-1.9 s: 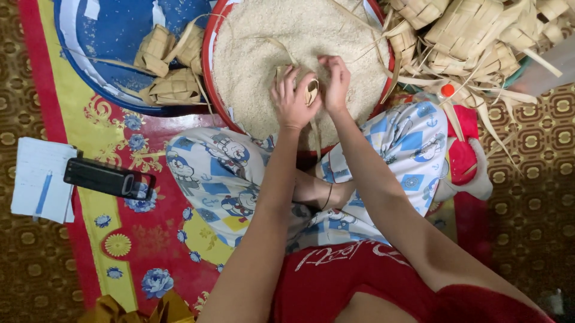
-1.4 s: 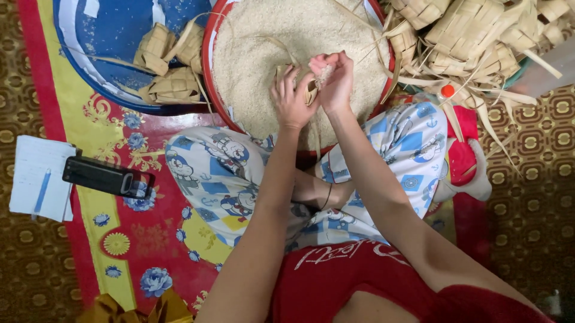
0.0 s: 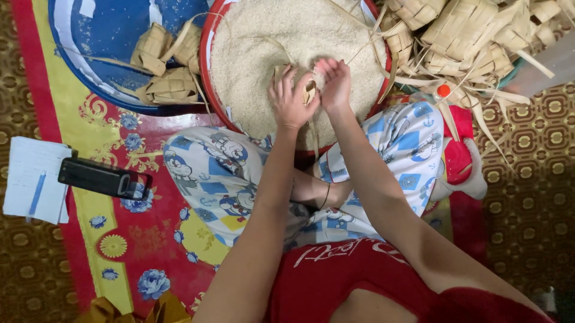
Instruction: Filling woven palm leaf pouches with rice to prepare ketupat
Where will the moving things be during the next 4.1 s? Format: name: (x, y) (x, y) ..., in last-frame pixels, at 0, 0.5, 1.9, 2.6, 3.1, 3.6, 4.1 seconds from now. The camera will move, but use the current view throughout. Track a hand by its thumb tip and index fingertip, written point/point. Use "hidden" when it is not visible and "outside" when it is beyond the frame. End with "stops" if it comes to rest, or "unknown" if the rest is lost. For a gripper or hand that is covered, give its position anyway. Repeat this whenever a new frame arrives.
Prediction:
right hand: (342, 63)/(328, 61) (326, 57)/(311, 60) (347, 51)/(335, 56) (349, 64)/(340, 60) (328, 64)/(317, 64) (341, 58)/(325, 68) (345, 65)/(331, 65)

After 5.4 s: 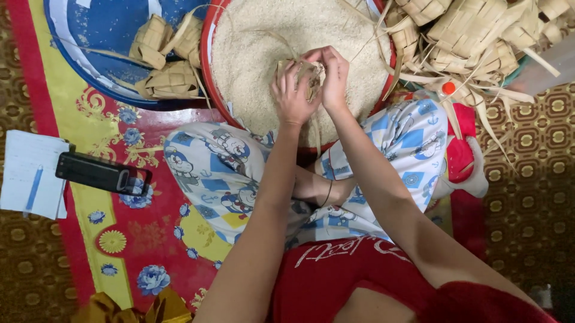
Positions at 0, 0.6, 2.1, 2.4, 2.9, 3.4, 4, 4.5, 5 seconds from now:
woven palm leaf pouch: (298, 81) (297, 79) (291, 74) (304, 82) (301, 77) (303, 77) (309, 94) stops
left hand: (321, 87)/(309, 71) (318, 86)/(312, 67) (304, 76)/(294, 54) (317, 91)/(320, 71) (321, 85)/(323, 71) (327, 84)/(326, 70) (261, 55)/(296, 33) (250, 43)/(285, 19) (327, 56)/(336, 22)
right hand: (330, 49)/(311, 61) (349, 50)/(342, 56) (340, 78)/(335, 76) (353, 68)/(339, 61) (338, 67)/(327, 66) (330, 78)/(324, 70) (401, 39)/(369, 15) (293, 95)/(287, 60) (343, 37)/(320, 7)

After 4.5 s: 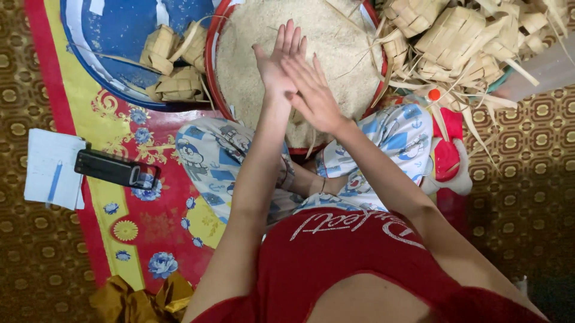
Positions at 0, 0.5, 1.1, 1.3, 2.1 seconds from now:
left hand: (250, 46)/(283, 21) (319, 54)/(328, 21) (354, 75)/(352, 55) (358, 81)/(357, 55) (382, 121)/(391, 88)
right hand: (288, 93)/(282, 60) (334, 34)/(313, 7) (390, 16)/outside (408, 15)/outside (483, 48)/(423, 2)

